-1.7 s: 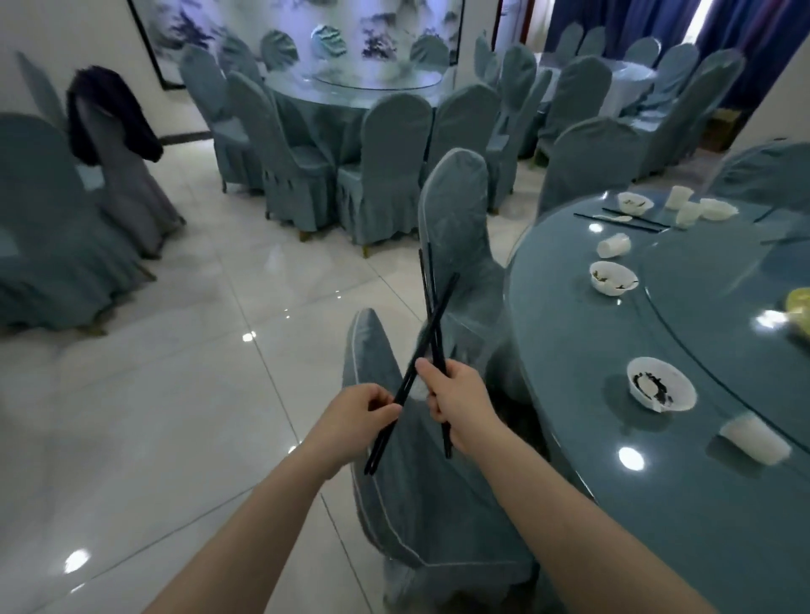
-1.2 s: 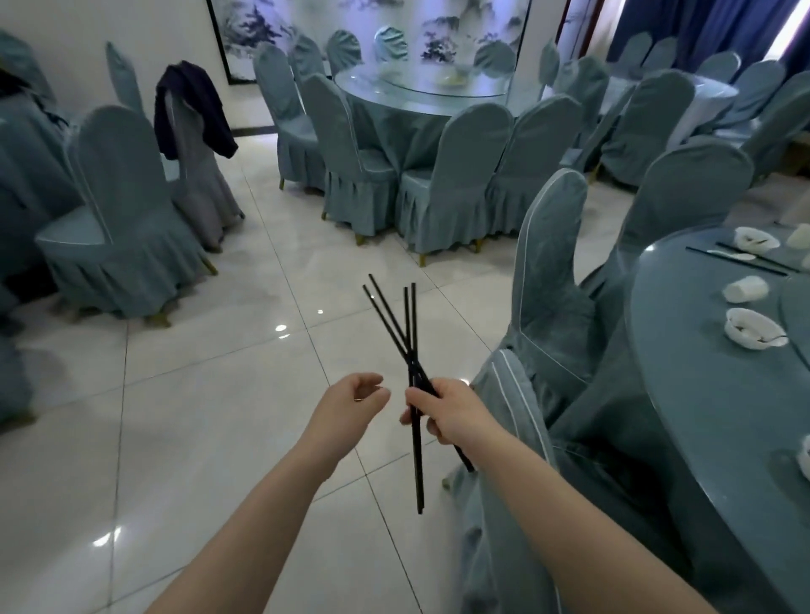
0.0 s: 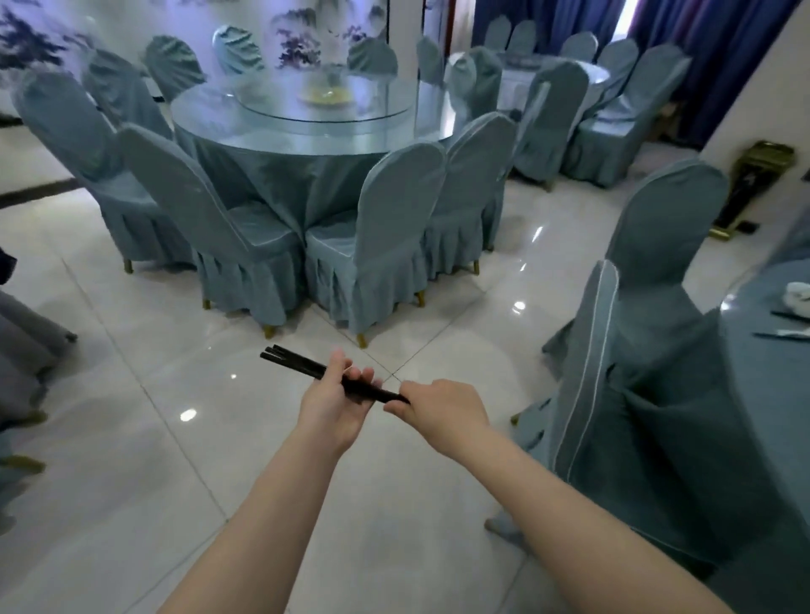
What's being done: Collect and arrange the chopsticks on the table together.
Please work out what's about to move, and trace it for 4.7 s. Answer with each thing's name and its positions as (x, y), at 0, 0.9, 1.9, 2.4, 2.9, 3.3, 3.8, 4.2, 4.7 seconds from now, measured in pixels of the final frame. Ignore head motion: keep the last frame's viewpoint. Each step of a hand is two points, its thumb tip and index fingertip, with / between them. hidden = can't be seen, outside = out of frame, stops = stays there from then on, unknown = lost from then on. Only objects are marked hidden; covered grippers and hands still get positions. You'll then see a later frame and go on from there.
bundle of black chopsticks: (348, 382) (489, 180) (677, 165) (714, 194) (722, 196) (720, 198) (723, 201) (737, 183) (690, 154)
pair of black chopsticks: (787, 327) (787, 327) (787, 327) outside outside outside outside outside (711, 165)
left hand: (336, 349)/(352, 365) (479, 163)/(485, 169) (687, 161)/(690, 159) (724, 193)/(729, 189) (732, 195)/(737, 191) (730, 197)/(735, 193) (738, 199)/(738, 193) (754, 178)/(744, 174) (703, 143)/(712, 149)
right hand: (384, 398)/(410, 404) (529, 197)/(521, 205) (747, 302)/(748, 304) (776, 339)/(777, 347) (781, 311)/(778, 315) (778, 320)/(776, 319) (769, 303)/(767, 298) (777, 235)/(778, 232) (705, 167)/(702, 164)

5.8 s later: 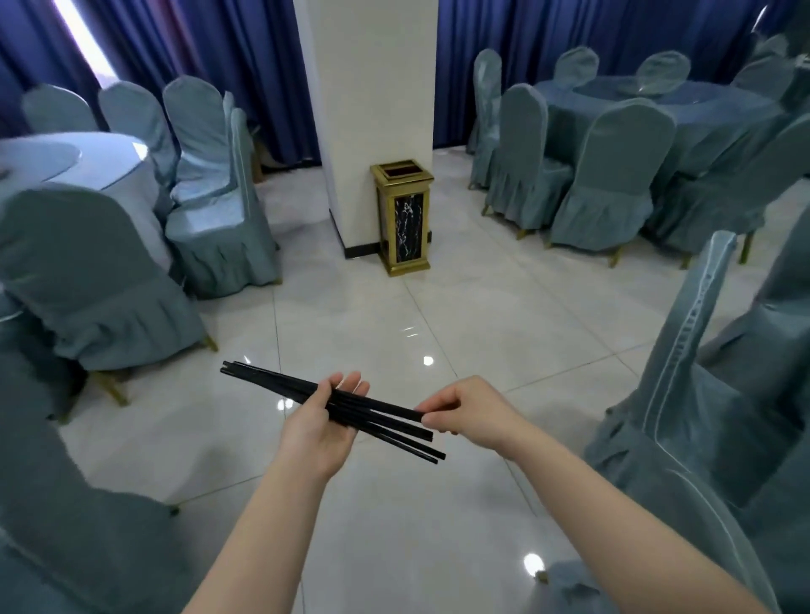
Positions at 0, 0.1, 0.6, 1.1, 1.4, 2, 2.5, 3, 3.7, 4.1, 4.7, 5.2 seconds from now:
bundle of black chopsticks: (332, 406) (336, 371) (426, 251) (585, 223) (670, 216) (789, 219) (801, 238) outside outside outside outside outside
pair of black chopsticks: (339, 394) (343, 359) hidden hidden hidden hidden hidden hidden hidden hidden hidden hidden
left hand: (327, 383)/(346, 379) (331, 350)/(347, 346) (428, 243)/(433, 239) (592, 205)/(585, 208) (677, 197)/(668, 199) outside/(791, 205) outside/(808, 225) outside outside outside outside outside
right hand: (423, 420)/(412, 417) (421, 375)/(413, 374) (553, 296)/(547, 294) (752, 310)/(744, 306) outside outside outside outside outside outside outside outside

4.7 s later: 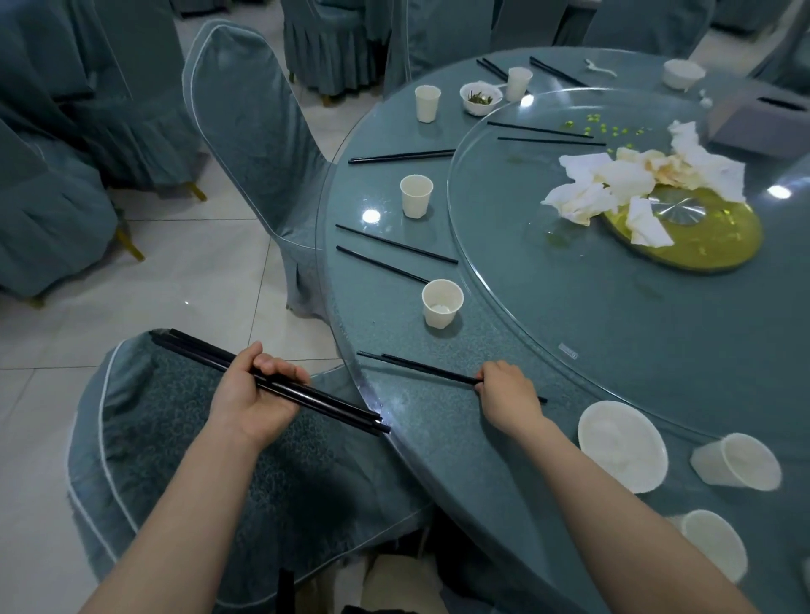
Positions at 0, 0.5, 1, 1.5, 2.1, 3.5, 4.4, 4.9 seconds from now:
bundle of black chopsticks: (270, 380) (218, 363) outside outside outside (258, 103) (259, 54) (252, 51)
pair of black chopsticks: (453, 376) (386, 298) outside outside outside hidden hidden hidden
pair of black chopsticks: (392, 256) (392, 256) (392, 256) (392, 256) (392, 256) (399, 257) (348, 175) (373, 158)
left hand: (265, 342)/(256, 364) (201, 313)/(195, 349) outside outside outside (271, 82)/(255, 80) (274, 32)/(256, 31) (266, 33)/(251, 30)
right hand: (481, 381)/(478, 378) (417, 337)/(415, 344) outside outside outside (396, 256)/(409, 240) (344, 171)/(341, 170) (369, 152)/(372, 154)

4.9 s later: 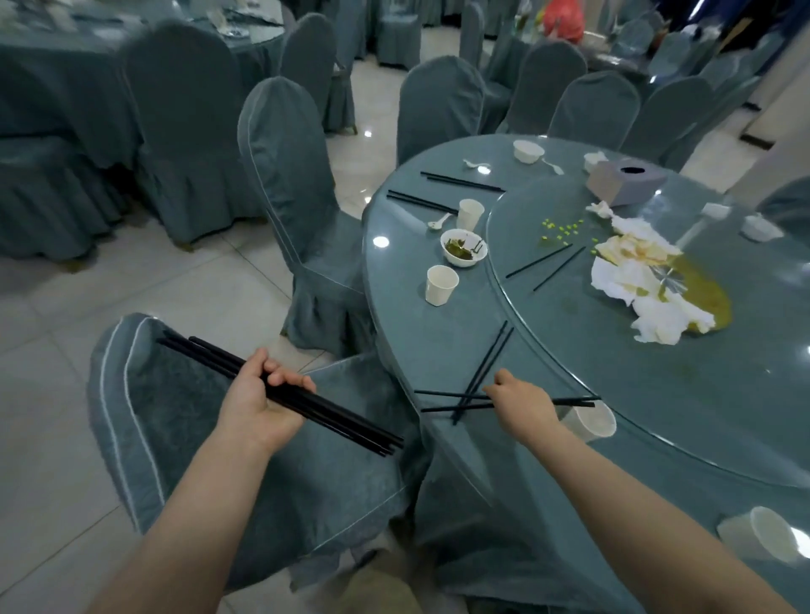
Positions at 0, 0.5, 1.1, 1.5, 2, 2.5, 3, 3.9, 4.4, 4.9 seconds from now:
bundle of black chopsticks: (281, 394) (305, 334) (317, 308) (342, 289) (378, 284) (370, 303) (365, 303) (351, 297) (344, 304) (329, 309)
pair of black chopsticks: (506, 401) (476, 359) (443, 311) (478, 285) (559, 283) (532, 273) (522, 269) (526, 218) (514, 259) (491, 266)
pair of black chopsticks: (483, 371) (470, 372) (429, 306) hidden hidden hidden hidden hidden hidden hidden
left hand: (268, 345)/(269, 367) (286, 299)/(294, 311) (298, 277)/(308, 286) (325, 261)/(335, 268) (362, 256)/(373, 263) (353, 276)/(363, 284) (346, 275)/(358, 282) (328, 265)/(342, 275) (324, 271)/(336, 281) (304, 276)/(318, 285)
right hand: (508, 401)/(497, 397) (476, 361)/(458, 355) (437, 311)/(440, 308) (468, 288)/(482, 286) (560, 275)/(540, 275) (520, 273)/(510, 265) (516, 265)/(509, 264) (516, 211)/(517, 209) (500, 246)/(501, 260) (474, 265)/(480, 285)

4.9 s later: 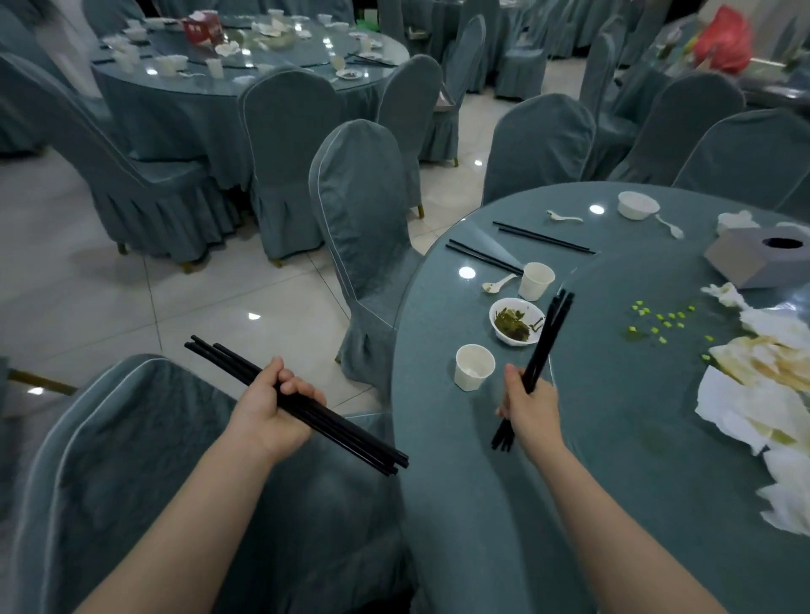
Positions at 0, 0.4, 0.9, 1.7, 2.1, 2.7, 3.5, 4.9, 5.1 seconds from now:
bundle of black chopsticks: (296, 404) (82, 456) outside outside outside (169, 140) (364, 151) (413, 151) (412, 150)
pair of black chopsticks: (533, 371) (344, 348) outside outside (145, 243) (269, 237) (448, 251) (515, 237) (516, 238)
pair of black chopsticks: (486, 260) (486, 260) (486, 260) (486, 260) (486, 260) (486, 260) (486, 260) (528, 245) hidden
pair of black chopsticks: (544, 237) (544, 237) (544, 237) (544, 237) (544, 237) (544, 237) (544, 237) (550, 241) (535, 252)
left hand: (283, 356)/(283, 377) (45, 396)/(26, 433) outside outside outside (186, 116)/(165, 116) (378, 135)/(368, 134) (422, 139)/(418, 136) (421, 139)/(418, 136)
right hand: (507, 367)/(509, 395) (326, 365)/(321, 393) outside outside (145, 245)/(144, 237) (266, 234)/(275, 230) (448, 248)/(450, 247) (508, 237)/(516, 228) (505, 237)/(514, 235)

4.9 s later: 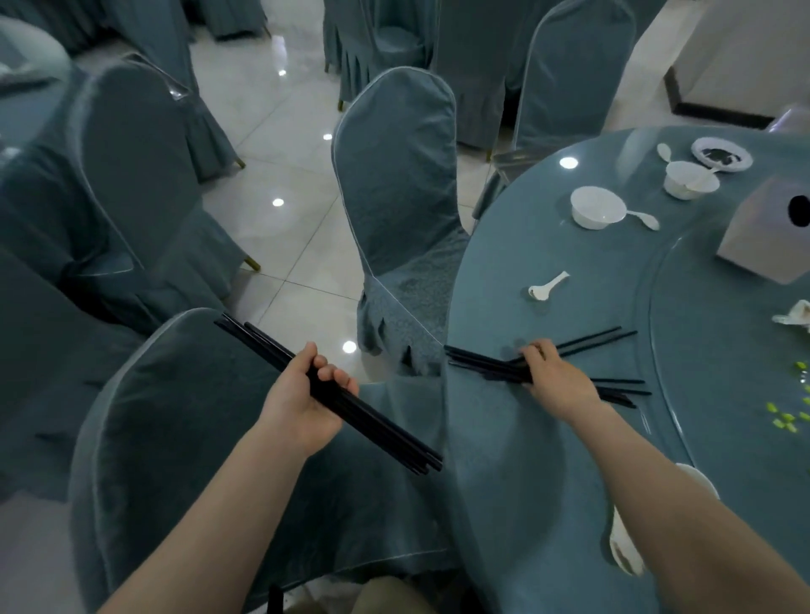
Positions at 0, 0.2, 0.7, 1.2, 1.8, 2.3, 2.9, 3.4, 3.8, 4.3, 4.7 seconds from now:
bundle of black chopsticks: (329, 394) (325, 392) (345, 384) (391, 349) (408, 353) (351, 355) outside outside outside (71, 177) (185, 77)
pair of black chopsticks: (542, 377) (539, 374) (540, 374) (570, 277) (614, 314) (510, 312) (171, 349) outside outside hidden hidden
pair of black chopsticks: (576, 346) (563, 368) hidden hidden hidden hidden hidden hidden hidden hidden hidden
left hand: (318, 344)/(322, 363) (314, 344)/(319, 361) (332, 337)/(339, 354) (379, 303)/(387, 319) (396, 305)/(404, 323) (325, 300)/(339, 321) outside outside outside (74, 160)/(68, 156) (191, 58)/(180, 54)
right hand: (532, 383)/(527, 357) (523, 381)/(526, 364) (527, 380)/(527, 372) (547, 285)/(565, 296) (571, 310)/(571, 323) (479, 311)/(498, 320) (130, 365)/(149, 350) outside outside (92, 174)/(113, 179) (252, 73)/(225, 84)

